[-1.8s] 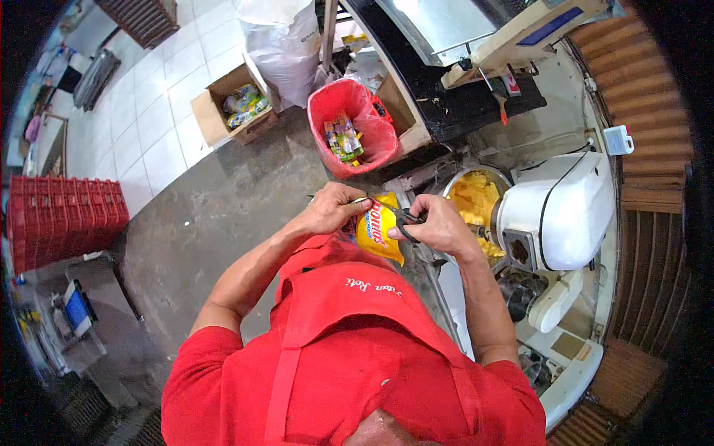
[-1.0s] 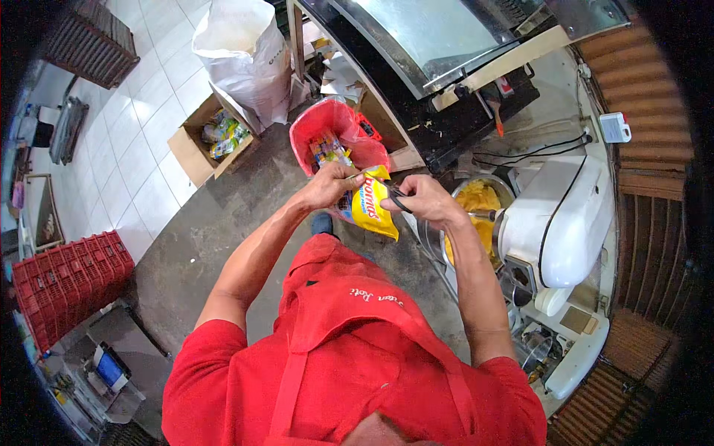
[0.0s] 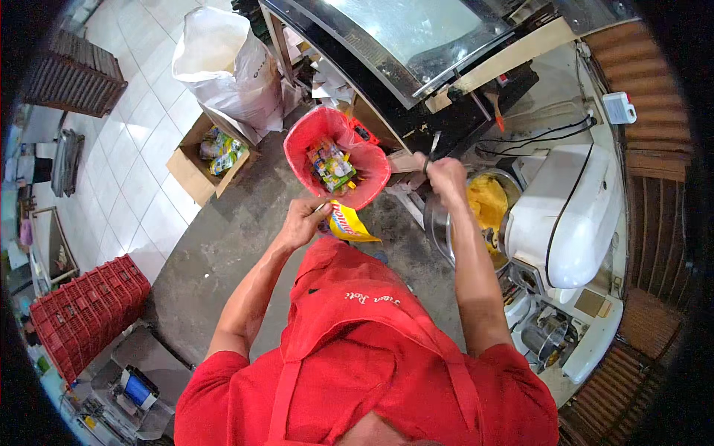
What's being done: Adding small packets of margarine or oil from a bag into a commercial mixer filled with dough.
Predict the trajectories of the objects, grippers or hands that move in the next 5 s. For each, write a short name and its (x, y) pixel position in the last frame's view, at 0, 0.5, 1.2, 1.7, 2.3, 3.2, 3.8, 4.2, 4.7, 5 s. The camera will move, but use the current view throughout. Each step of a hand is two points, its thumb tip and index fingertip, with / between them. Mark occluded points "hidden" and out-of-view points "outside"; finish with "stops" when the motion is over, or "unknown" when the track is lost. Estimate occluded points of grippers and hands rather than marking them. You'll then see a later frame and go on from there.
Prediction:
yellow and green plastic pouch: (346, 224) (330, 227) (343, 240) (392, 261) (468, 298) (466, 287) stops
black-handled scissors: (431, 156) (426, 126) (419, 121) hidden hidden hidden hidden hidden hidden hidden
left hand: (331, 205)/(332, 214) (306, 212)/(310, 228) (322, 220)/(320, 236) (381, 231)/(378, 247) (470, 296)/(471, 291) (484, 278)/(479, 284) stops
right hand: (417, 158)/(428, 175) (432, 125)/(431, 129) (431, 116)/(430, 117) (402, 285)/(405, 251) (494, 299)/(481, 298) (495, 275)/(486, 280) (493, 276)/(488, 281) (497, 277)/(492, 277) (496, 277)/(488, 281) (497, 277)/(488, 282)

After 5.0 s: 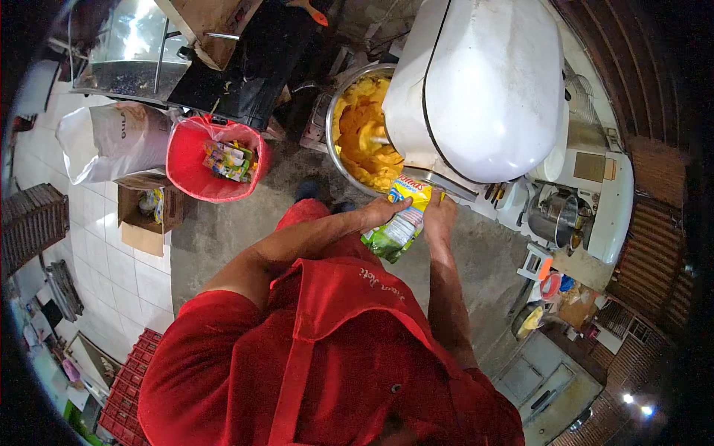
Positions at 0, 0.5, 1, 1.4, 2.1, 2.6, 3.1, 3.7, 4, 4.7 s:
yellow and green plastic pouch: (399, 217) (400, 219) (398, 211) (388, 216) (387, 216) (393, 212) (442, 252) (524, 307) (537, 315) (565, 289)
left hand: (411, 201)/(411, 210) (408, 203)/(408, 211) (401, 207)/(402, 205) (393, 196)/(396, 205) (393, 196)/(395, 208) (392, 206)/(389, 211) (433, 247)/(430, 233) (537, 310)/(545, 296) (540, 308)/(543, 308) (568, 286)/(568, 282)
right hand: (436, 190)/(431, 198) (437, 191)/(431, 202) (430, 215)/(418, 215) (410, 207)/(411, 214) (402, 200)/(410, 205) (410, 223)/(404, 219) (450, 267)/(446, 261) (524, 318)/(523, 314) (538, 311)/(538, 309) (540, 317)/(539, 318)

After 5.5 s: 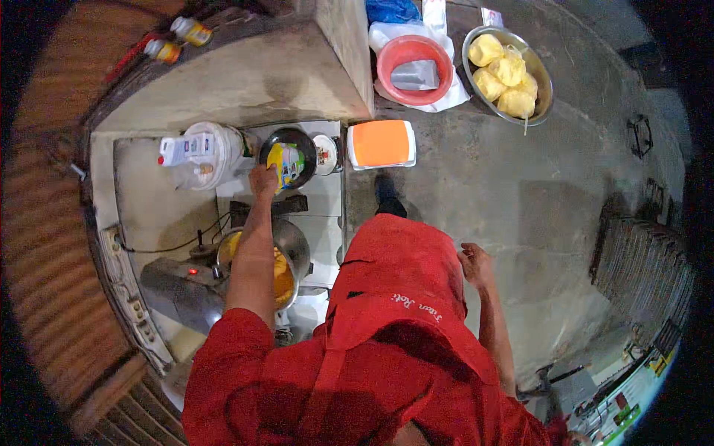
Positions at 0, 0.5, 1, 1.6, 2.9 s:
yellow and green plastic pouch: (284, 165) (282, 163) (279, 164) (281, 156) (402, 445)
left hand: (275, 165)/(267, 173) (272, 165)/(264, 169) (268, 163)/(261, 164) (267, 164)/(262, 166) (416, 436)/(403, 436)
right hand: (461, 255)/(465, 247) (454, 229)/(457, 222) (459, 227)/(462, 220) (462, 216)/(465, 208) outside

